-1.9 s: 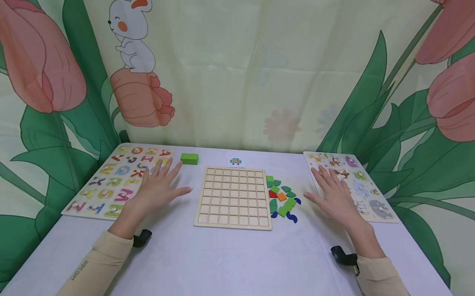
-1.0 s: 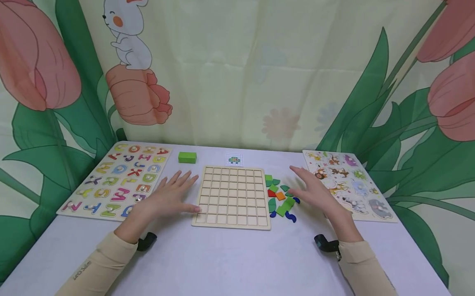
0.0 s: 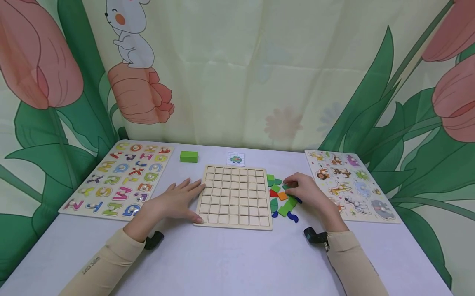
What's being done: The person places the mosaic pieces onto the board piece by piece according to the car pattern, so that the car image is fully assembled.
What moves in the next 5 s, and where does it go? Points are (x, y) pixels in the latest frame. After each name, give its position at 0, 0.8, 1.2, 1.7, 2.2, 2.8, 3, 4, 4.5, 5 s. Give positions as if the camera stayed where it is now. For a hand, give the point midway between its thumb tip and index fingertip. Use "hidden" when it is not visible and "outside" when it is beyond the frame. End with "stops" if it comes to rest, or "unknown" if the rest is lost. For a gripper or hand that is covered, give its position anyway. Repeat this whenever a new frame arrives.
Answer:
dark green quarter-circle piece: (286, 187) (286, 188) (286, 188) (287, 188) (274, 180) (248, 179) (241, 179) (226, 184) stops
right hand: (287, 187) (288, 191) (288, 191) (288, 189) (276, 180) (251, 178) (244, 179) (228, 183) stops

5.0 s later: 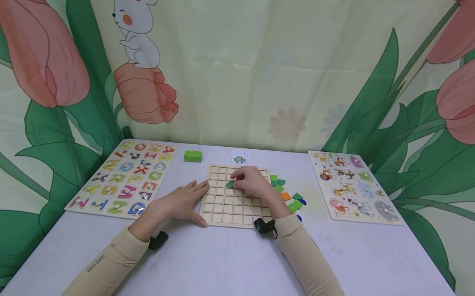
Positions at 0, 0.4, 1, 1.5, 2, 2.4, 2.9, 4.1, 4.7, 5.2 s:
light green square piece: (274, 178) (274, 177) (273, 177) (273, 177) (274, 177) (274, 178) (274, 179) (247, 180) (239, 185) (238, 184)
right hand: (234, 181) (246, 179) (265, 174) (276, 176) (278, 177) (278, 178) (279, 179) (250, 183) (242, 186) (240, 185)

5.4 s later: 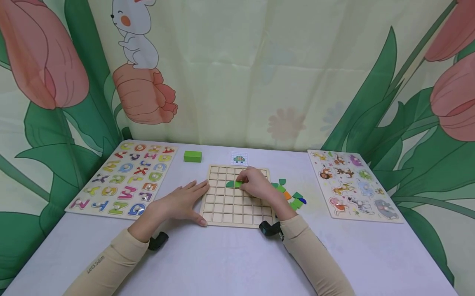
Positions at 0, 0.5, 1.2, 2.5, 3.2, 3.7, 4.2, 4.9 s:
right hand: (240, 185) (244, 183) (260, 177) (283, 182) stops

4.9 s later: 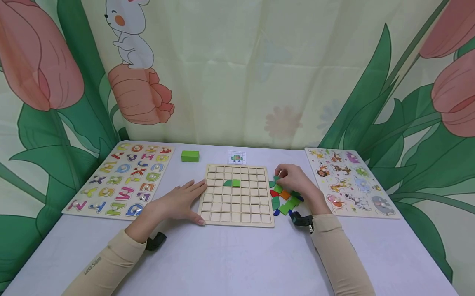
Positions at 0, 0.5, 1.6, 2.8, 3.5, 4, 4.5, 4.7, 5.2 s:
dark green quarter-circle piece: (276, 178) (273, 170) (248, 180) (244, 181) stops
right hand: (280, 180) (276, 171) (251, 181) (247, 182) (247, 185) (246, 186) (253, 185) (259, 187) (274, 194)

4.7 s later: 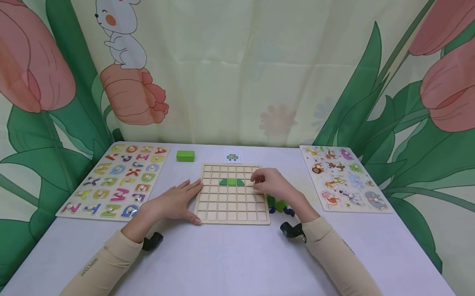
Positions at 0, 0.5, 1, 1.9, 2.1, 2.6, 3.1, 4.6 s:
dark green quarter-circle piece: (271, 200) (271, 200) (271, 200) (271, 196) (271, 196) (270, 197) (258, 194) (215, 189)
right hand: (254, 185) (269, 192) (273, 197) (272, 198) (272, 198) (273, 198) (260, 196) (216, 191)

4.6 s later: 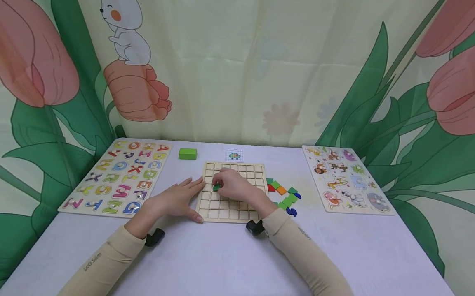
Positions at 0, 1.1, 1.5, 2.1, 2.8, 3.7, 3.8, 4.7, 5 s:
right hand: (218, 189) (219, 189) (227, 190) (251, 190) (276, 186) stops

